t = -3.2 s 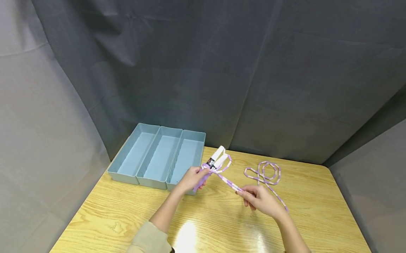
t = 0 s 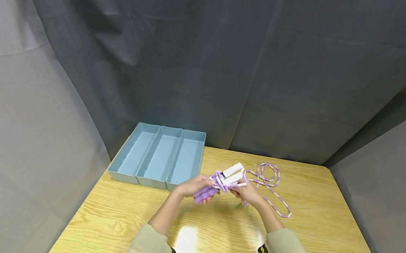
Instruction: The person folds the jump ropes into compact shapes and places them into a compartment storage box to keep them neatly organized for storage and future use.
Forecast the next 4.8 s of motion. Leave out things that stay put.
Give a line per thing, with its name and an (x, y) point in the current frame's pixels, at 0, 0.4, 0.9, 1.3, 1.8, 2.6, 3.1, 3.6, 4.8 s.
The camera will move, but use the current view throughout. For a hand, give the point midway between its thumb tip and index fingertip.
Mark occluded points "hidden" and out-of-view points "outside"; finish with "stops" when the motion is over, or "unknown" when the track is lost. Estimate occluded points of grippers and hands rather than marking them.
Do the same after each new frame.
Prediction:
purple and white beaded jump rope: (221, 183) (217, 175) (217, 173) (214, 170) (215, 170) (218, 176) (221, 191) (224, 202) (228, 208)
left hand: (221, 187) (220, 180) (219, 178) (217, 175) (217, 175) (219, 181) (219, 194) (221, 203) (224, 207)

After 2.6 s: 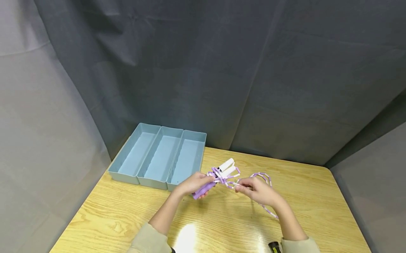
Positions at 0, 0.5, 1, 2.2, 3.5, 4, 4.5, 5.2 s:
purple and white beaded jump rope: (218, 176) (221, 191) (224, 202) (228, 208) (223, 185) (221, 177) (220, 173) (219, 167)
left hand: (219, 182) (219, 194) (221, 203) (224, 208) (222, 191) (222, 184) (222, 179) (222, 173)

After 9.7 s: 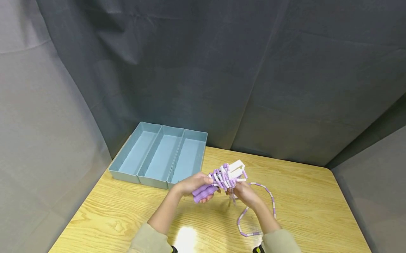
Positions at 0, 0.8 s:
purple and white beaded jump rope: (222, 179) (215, 164)
left hand: (219, 187) (218, 172)

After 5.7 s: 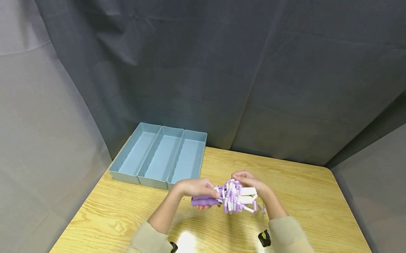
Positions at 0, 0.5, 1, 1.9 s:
purple and white beaded jump rope: (229, 197) (227, 187) (225, 177) hidden
left hand: (223, 199) (222, 191) (222, 184) unknown

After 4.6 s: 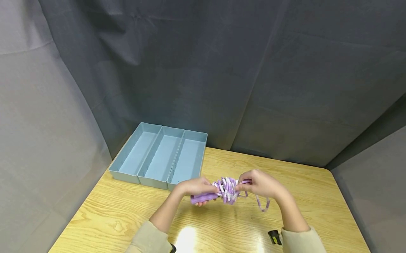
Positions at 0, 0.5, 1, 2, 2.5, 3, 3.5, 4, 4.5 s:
purple and white beaded jump rope: (225, 191) (225, 198) (226, 202) (227, 200) (224, 188) (222, 180) (222, 176) stops
left hand: (221, 194) (222, 199) (221, 203) (221, 201) (220, 193) (218, 187) (219, 185) stops
right hand: (242, 188) (242, 188) (241, 187) (238, 178) unknown

